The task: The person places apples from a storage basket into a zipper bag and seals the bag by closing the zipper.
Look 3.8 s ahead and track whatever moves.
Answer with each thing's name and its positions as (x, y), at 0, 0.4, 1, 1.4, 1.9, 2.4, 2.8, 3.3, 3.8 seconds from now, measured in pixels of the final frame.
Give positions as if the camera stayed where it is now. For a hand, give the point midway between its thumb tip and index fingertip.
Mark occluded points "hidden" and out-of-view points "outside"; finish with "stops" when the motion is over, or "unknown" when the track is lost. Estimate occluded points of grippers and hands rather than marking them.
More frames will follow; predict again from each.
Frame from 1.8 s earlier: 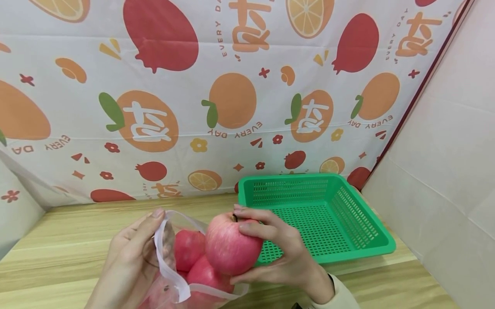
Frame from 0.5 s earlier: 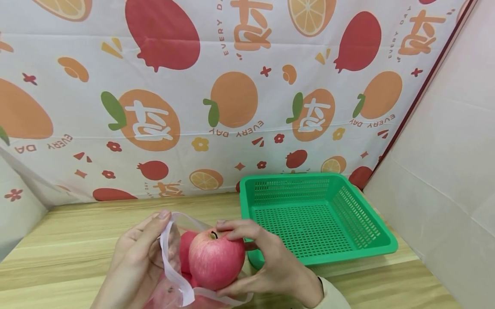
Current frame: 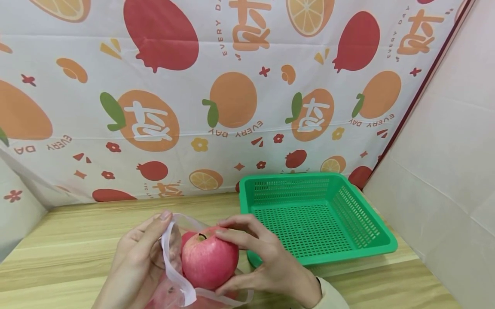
red apple: (210, 257) (206, 255) (199, 259) (197, 258) (195, 264) (198, 269) (193, 272) (177, 270) (174, 268)
left hand: (157, 226) (153, 226) (153, 227) (153, 226) (153, 231) (157, 235) (154, 234) (147, 235) (145, 235)
right hand: (204, 266) (208, 263) (204, 268) (205, 258) (216, 242) (213, 252) (216, 254) (224, 251) (232, 242)

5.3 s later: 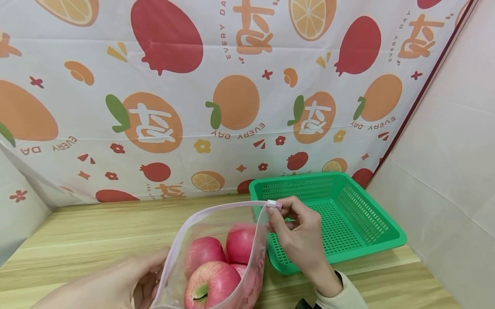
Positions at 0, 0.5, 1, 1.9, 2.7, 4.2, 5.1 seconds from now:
red apple: (204, 257) (206, 252) (213, 231) hidden hidden hidden hidden
clear zipper bag: (217, 262) (219, 257) (218, 245) (216, 256) (224, 257) (213, 254) (215, 253)
left hand: (161, 292) (160, 289) (150, 240) (144, 221) (166, 236) (144, 222) (147, 223)

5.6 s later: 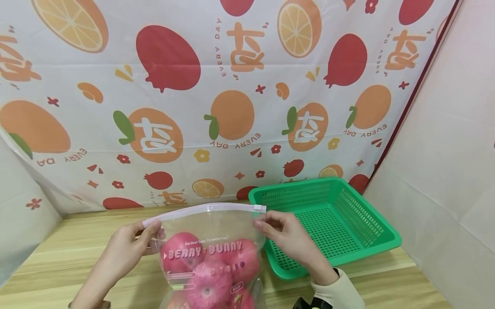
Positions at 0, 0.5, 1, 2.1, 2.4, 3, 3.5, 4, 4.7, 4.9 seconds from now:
left hand: (147, 231) (146, 222) (210, 198) (236, 209) (235, 210) (233, 211) (234, 212) (226, 215) stops

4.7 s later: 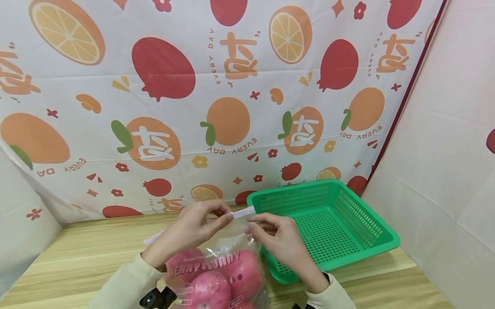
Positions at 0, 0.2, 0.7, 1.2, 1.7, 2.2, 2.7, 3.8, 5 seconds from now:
left hand: (219, 221) (221, 222) (221, 225) (216, 226) (215, 225) (213, 226) (212, 226) (205, 227) (205, 229)
right hand: (233, 225) (235, 223) (236, 223) (236, 223) (236, 222) (237, 221) (237, 221) (240, 219) (242, 219)

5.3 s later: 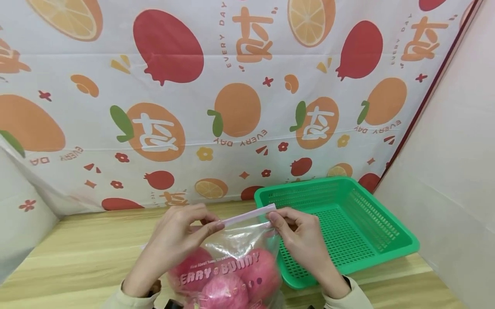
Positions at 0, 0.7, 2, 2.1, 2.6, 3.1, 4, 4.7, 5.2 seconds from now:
left hand: (210, 230) (206, 231) (195, 234) (195, 234) (196, 235) (193, 232) (181, 235) (172, 238) (166, 239)

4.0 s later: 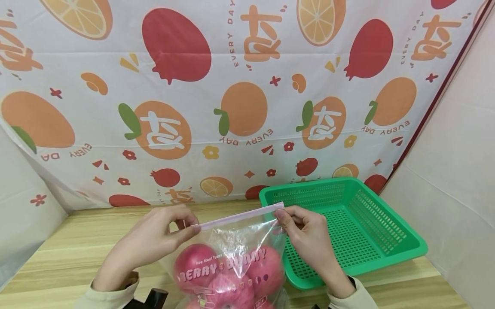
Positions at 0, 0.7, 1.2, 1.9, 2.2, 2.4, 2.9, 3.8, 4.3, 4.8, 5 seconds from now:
left hand: (186, 233) (178, 235) (172, 237) (162, 239) (157, 239) (155, 238) (151, 239) (147, 239) (152, 233) (158, 226) (164, 219)
right hand: (262, 217) (261, 217) (261, 217) (262, 216) (262, 216) (263, 217) (263, 216) (261, 216) (262, 212) (222, 280) (217, 279)

